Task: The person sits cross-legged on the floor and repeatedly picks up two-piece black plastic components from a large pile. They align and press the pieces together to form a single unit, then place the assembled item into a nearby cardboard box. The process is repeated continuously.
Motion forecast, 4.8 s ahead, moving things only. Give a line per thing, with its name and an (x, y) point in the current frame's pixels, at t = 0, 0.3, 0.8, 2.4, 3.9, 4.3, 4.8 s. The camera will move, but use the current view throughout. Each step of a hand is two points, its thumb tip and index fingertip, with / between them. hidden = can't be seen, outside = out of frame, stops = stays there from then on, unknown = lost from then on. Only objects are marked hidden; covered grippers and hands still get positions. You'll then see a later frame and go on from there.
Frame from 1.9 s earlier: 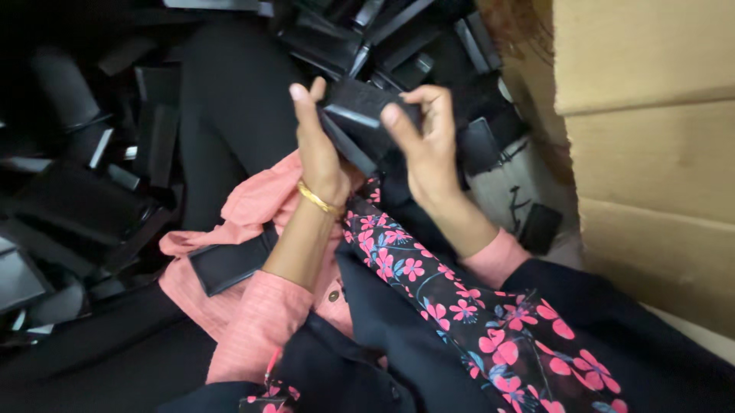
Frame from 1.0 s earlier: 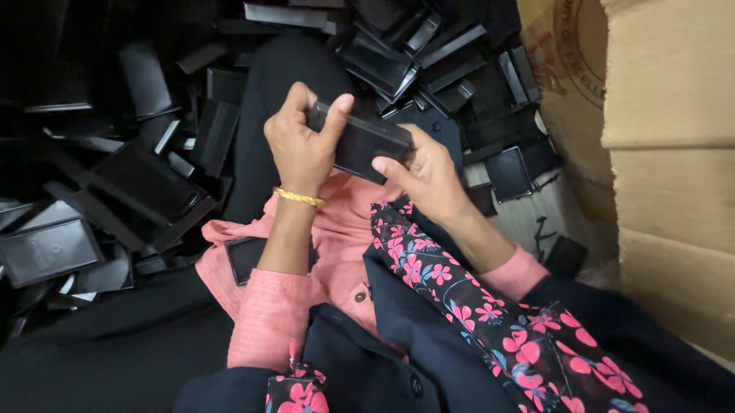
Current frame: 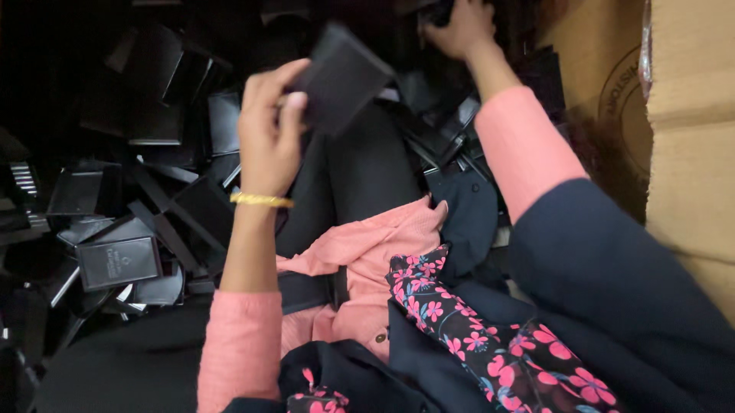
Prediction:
black plastic case half: (341, 78) (352, 158) (309, 200) stops
black ribbed plastic case half: (436, 14) (487, 39) (418, 169) hidden (363, 162) (356, 160) (354, 193)
black ribbed plastic case half: hidden hidden (334, 173) (336, 196) (340, 161) (343, 172) (352, 183)
left hand: (303, 103)/(305, 81) (350, 165)/(316, 122) (310, 151)/(321, 126) (343, 188)/(337, 163) (336, 152)/(330, 114) (291, 144)/(330, 113) (268, 150)/(307, 163)
right hand: (418, 40)/outside (458, 55)/(492, 13) (411, 203)/(426, 158) (392, 51)/(387, 12) (386, 206)/(394, 151) (377, 213)/(380, 169) (372, 213)/(380, 181)

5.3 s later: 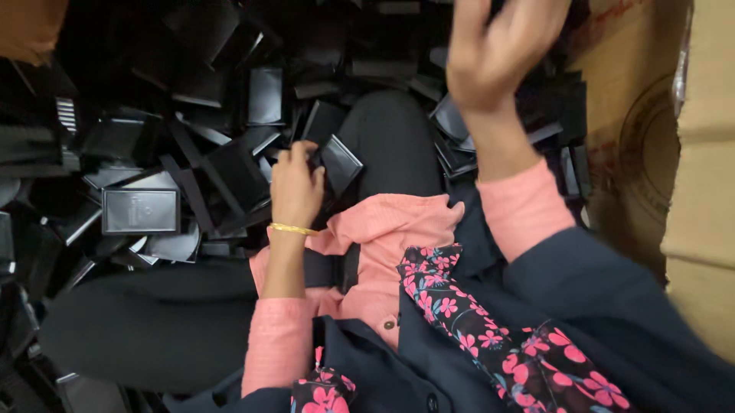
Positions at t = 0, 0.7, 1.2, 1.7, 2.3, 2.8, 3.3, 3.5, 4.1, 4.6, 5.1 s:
black plastic case half: (339, 164) (339, 164) (339, 164) (339, 164) (339, 164) (339, 164) (339, 164) (350, 178) (276, 205) (283, 227) hidden
black ribbed plastic case half: (312, 158) (318, 175) (326, 174) (306, 184) (291, 199) (284, 206) hidden hidden hidden hidden hidden
black plastic case half: hidden hidden (399, 120) (309, 167) (299, 176) (290, 216) hidden hidden hidden hidden hidden
black ribbed plastic case half: hidden hidden hidden hidden hidden hidden hidden (164, 153) (263, 205) (289, 218) hidden
left hand: (330, 165)/(316, 136) (270, 143)/(299, 123) (274, 146)/(315, 123) (262, 168)/(290, 139) (244, 184)/(273, 148) (219, 201)/(252, 181) (185, 176)/(160, 147) (174, 173)/(143, 150) (214, 205)/(236, 168) (212, 198)/(256, 203) (295, 125)/(283, 115)

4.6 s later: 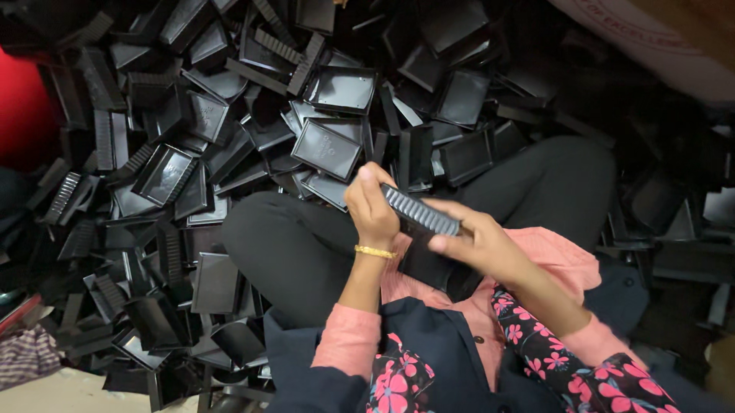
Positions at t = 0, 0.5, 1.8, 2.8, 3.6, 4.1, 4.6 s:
black plastic case half: (463, 98) (465, 91) (394, 205) (424, 216) hidden hidden hidden
black plastic case half: hidden hidden (415, 206) (423, 228) hidden hidden hidden
black ribbed plastic case half: hidden hidden hidden hidden (185, 204) (289, 185) (322, 190)
black embossed plastic case half: (326, 149) (326, 149) (326, 149) (326, 149) (326, 149) (342, 139) (343, 182)
left hand: (373, 163)/(396, 183) (459, 130)/(452, 117) (364, 188)/(385, 173) (380, 186)/(385, 199) (204, 206)/(178, 204) (230, 193)/(256, 154) (287, 178)/(307, 152)
right hand: (435, 239)/(425, 207) outside (411, 233)/(423, 180) (444, 244)/(439, 219) (413, 112)/(409, 90) (354, 174)/(349, 103) (340, 216)/(336, 157)

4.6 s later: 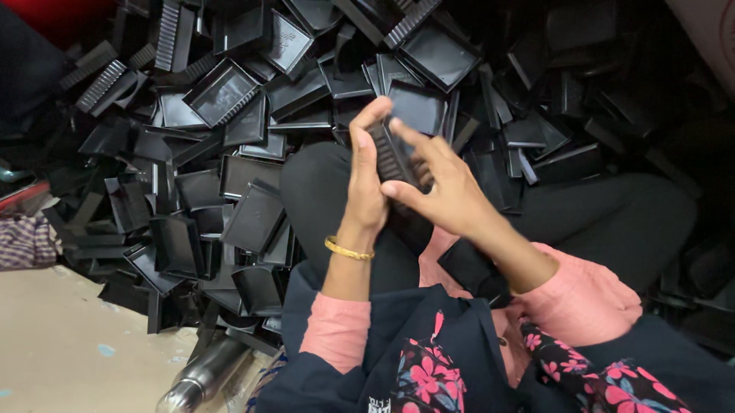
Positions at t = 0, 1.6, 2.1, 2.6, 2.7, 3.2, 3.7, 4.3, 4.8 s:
left hand: (356, 136)/(380, 114) (397, 12)/outside outside outside outside (353, 14)/outside (426, 117)/(393, 53) (406, 153)/(352, 85) (353, 142)/(341, 104)
right hand: (392, 190)/(402, 128) outside unknown

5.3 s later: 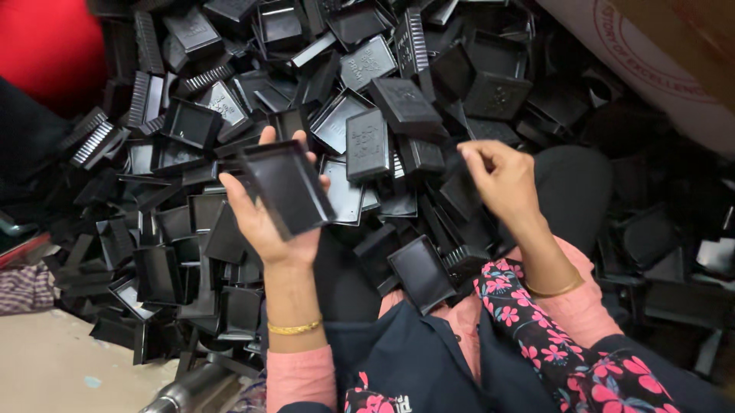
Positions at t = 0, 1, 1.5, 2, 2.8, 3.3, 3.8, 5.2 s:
black plastic case half: (287, 189) (381, 194) (392, 207) (388, 215) hidden hidden hidden hidden
black plastic case half: hidden (405, 196) (405, 205) (386, 231) hidden hidden hidden hidden
left hand: (222, 174)/(268, 128) (365, 178)/(381, 151) (367, 186)/(384, 156) (366, 177)/(351, 196) (261, 227)/(256, 188) (325, 251)/(321, 228) (237, 203)/(224, 182) (336, 170)/(367, 148)
right hand: (466, 149)/(465, 141) (404, 232)/(418, 168) (407, 249)/(411, 186) (409, 251)/(416, 227) (552, 181)/(542, 173) (518, 189)/(511, 173) (513, 191)/(508, 172) (397, 228)/(391, 178)

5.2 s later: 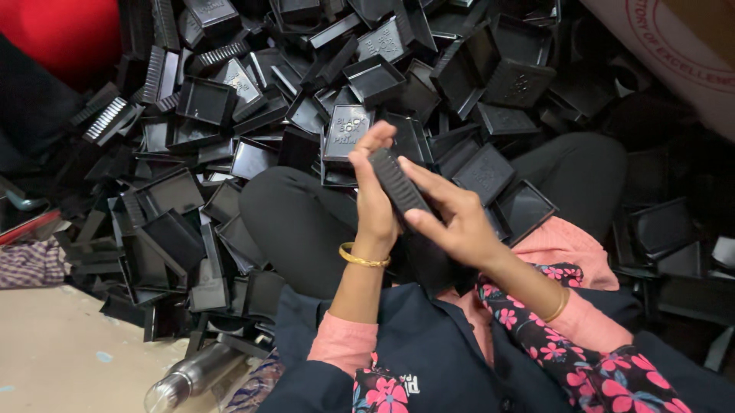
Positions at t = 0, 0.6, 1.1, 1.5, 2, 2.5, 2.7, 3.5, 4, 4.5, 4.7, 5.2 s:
black embossed plastic case half: (347, 132) (353, 126) (343, 155) (420, 177) (412, 175) (405, 186) hidden hidden hidden hidden hidden hidden
black plastic case half: (483, 174) (483, 174) (467, 158) (454, 146) (428, 176) (404, 202) hidden hidden hidden hidden hidden hidden
left hand: (352, 154)/(382, 133) (366, 126)/(349, 111) (351, 146)/(346, 103) (405, 131)/(419, 124) (381, 138)/(402, 131) (385, 141)/(373, 161) (396, 123)/(379, 117) (105, 268)/(108, 280) (228, 142)/(207, 137) (398, 41)/(389, 38) (453, 51)/(439, 41) (202, 278)/(184, 269)
right hand: (411, 215)/(406, 164) (618, 61)/(594, 46) (445, 146)/(431, 132) (454, 190)/(451, 146) (428, 214)/(433, 156) (425, 219)/(425, 197) (632, 61)/(642, 50) (463, 147)/(458, 124) (470, 145)/(460, 123) (492, 151)/(498, 135) (522, 148)/(531, 145) (480, 164)/(475, 135)

